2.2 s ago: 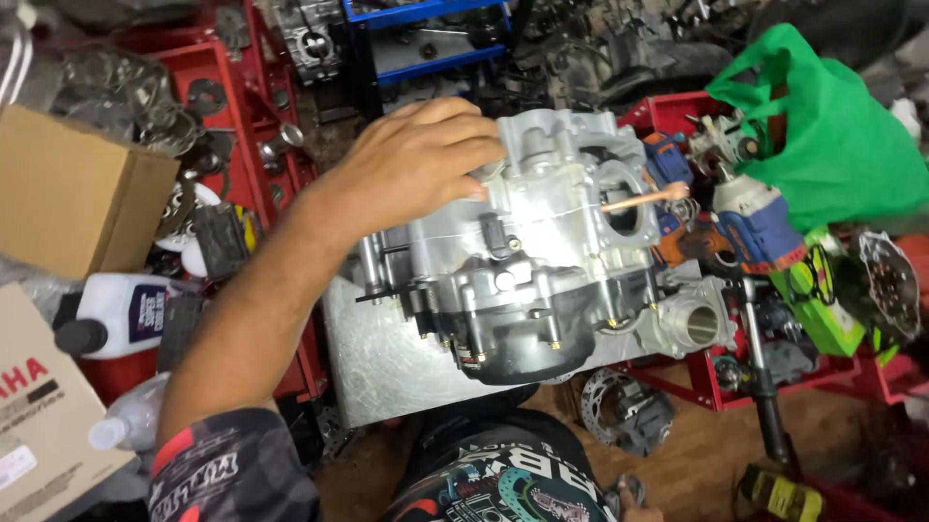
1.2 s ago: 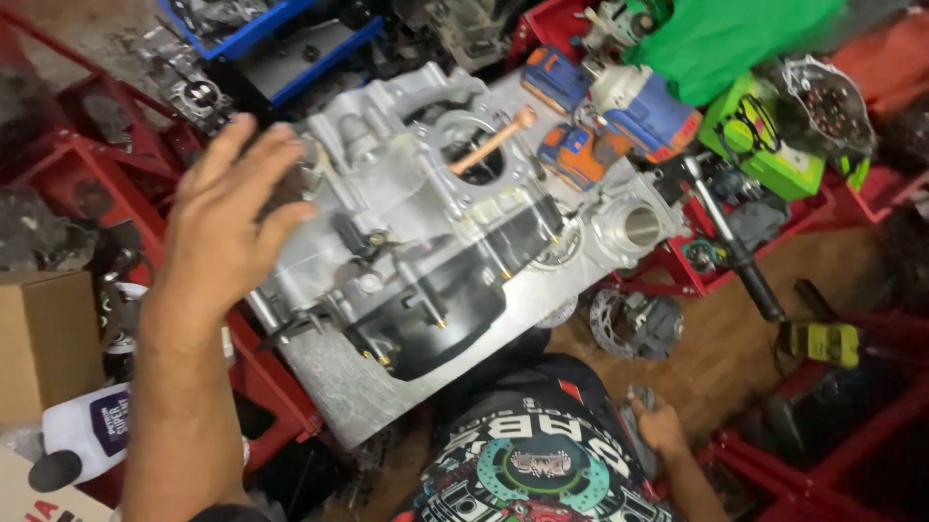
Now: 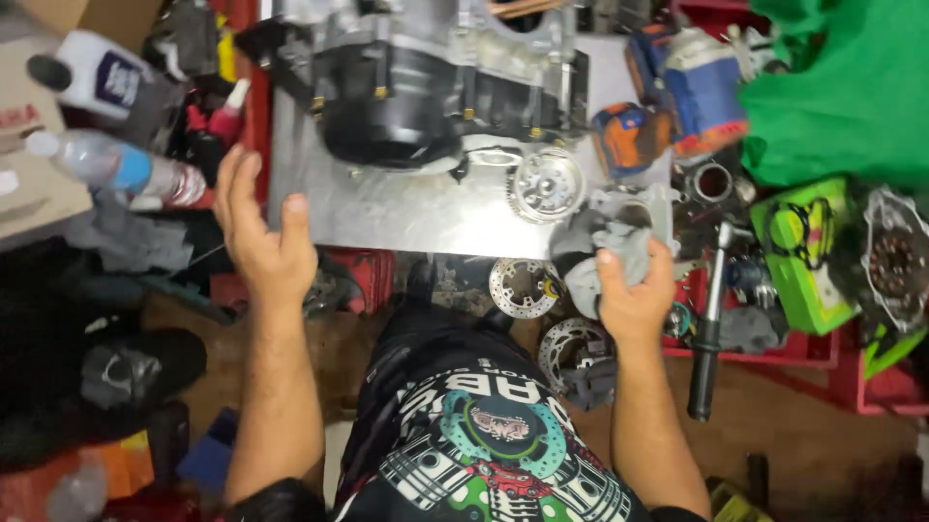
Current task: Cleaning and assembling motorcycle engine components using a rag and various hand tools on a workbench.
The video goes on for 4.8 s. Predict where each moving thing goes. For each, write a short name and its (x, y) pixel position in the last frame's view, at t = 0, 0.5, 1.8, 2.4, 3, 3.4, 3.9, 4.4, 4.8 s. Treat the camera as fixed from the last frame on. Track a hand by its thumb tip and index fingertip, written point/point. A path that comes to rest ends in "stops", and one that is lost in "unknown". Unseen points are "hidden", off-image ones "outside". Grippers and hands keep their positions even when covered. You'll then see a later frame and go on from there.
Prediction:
silver engine crankcase with black cover: (428, 65) (453, 30) outside (318, 14) (300, 37) (299, 53) (279, 43) (309, 66) (314, 88)
gray rag: (607, 261) (581, 137) (460, 122) (374, 183) (313, 217) (302, 231) outside outside outside
left hand: (296, 195)/(254, 159) (299, 33)/(277, 4) outside outside outside outside (246, 181)/(194, 143) (328, 192)/(296, 177) (111, 134)/(99, 108)
right hand: (598, 255)/(630, 241) (603, 100)/(631, 75) (465, 86)/(482, 90) (353, 173)/(380, 172) (301, 220)/(318, 191) (306, 234)/(299, 209) outside outside outside

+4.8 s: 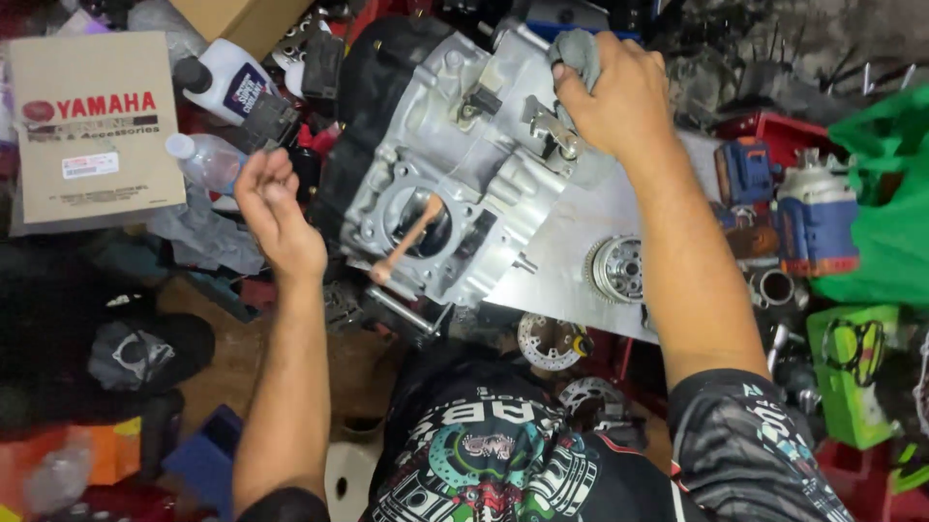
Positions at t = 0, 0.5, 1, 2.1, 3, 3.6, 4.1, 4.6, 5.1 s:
silver engine crankcase with black cover: (450, 167) (511, 157) hidden (516, 203) (569, 226) (569, 226) hidden hidden hidden
gray rag: (576, 65) (633, 135) hidden (655, 453) (655, 428) (607, 463) outside outside outside
left hand: (270, 188)/(259, 159) (310, 55)/(319, 33) (327, 73)/(335, 49) (556, 255)/(515, 212) (636, 380)/(640, 390) (611, 434)/(609, 409) outside outside outside
right hand: (561, 69)/(592, 61) (614, 132)/(655, 133) unknown

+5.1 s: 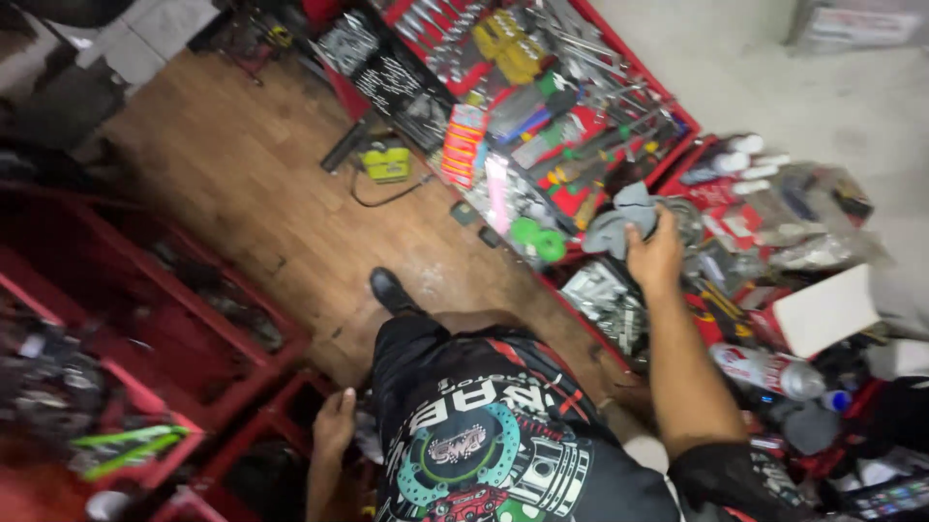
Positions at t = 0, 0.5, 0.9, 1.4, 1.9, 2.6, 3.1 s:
gray rag: (620, 222) (606, 184) hidden hidden hidden hidden hidden
left hand: (348, 388)/(350, 391) (222, 349)/(232, 361) (261, 367)/(271, 385) (239, 338)/(250, 349) (251, 349)/(264, 362) (213, 276)/(216, 276) (264, 221)/(267, 221)
right hand: (628, 228)/(653, 203) (531, 135)/(538, 121) (493, 19)/(499, 13) (461, 13)/(474, 6) (472, 16)/(472, 3) (320, 22)/(330, 32) (329, 156)/(322, 159)

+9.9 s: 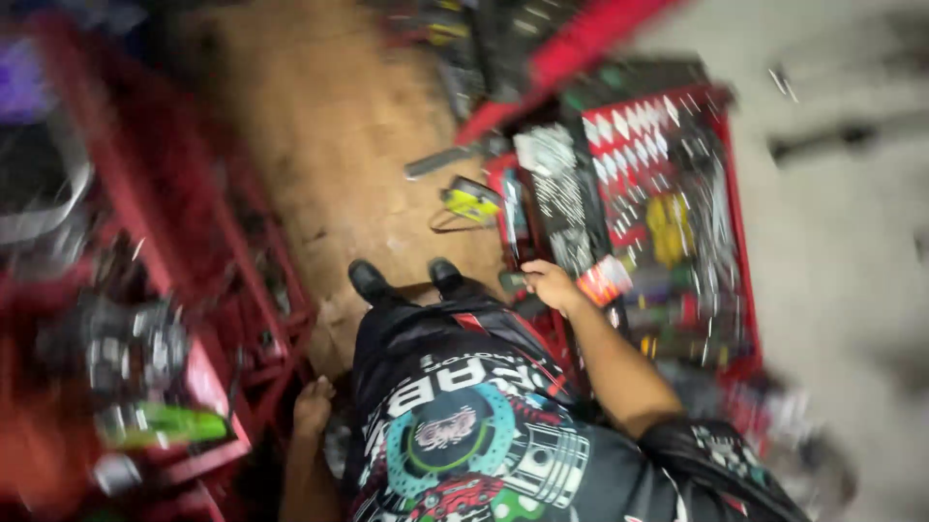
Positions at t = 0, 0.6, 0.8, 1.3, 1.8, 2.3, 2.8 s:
left hand: (325, 370)/(336, 381) (306, 272)/(303, 293) (308, 269)/(303, 289) (302, 325)/(314, 314) (348, 279)/(340, 300) (351, 372)/(353, 329) (364, 370)/(363, 385)
right hand: (528, 276)/(519, 267) (534, 330)/(526, 319) (534, 331)/(526, 318) (565, 305)/(554, 293) (718, 325)/(717, 321) (707, 285)/(705, 282) (693, 237)/(692, 229)

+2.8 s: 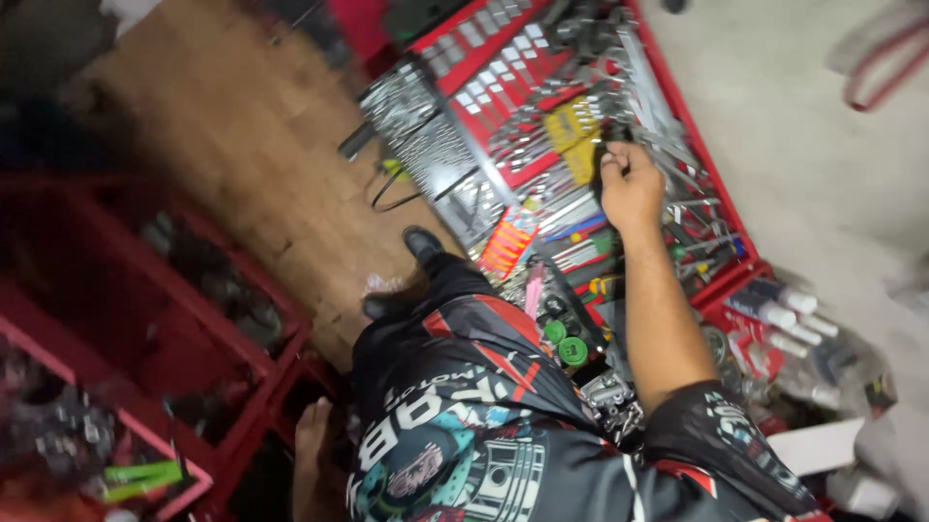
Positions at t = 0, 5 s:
left hand: (322, 394)/(333, 404) (323, 352)/(328, 351)
right hand: (608, 159)/(608, 148) (474, 173)/(473, 171)

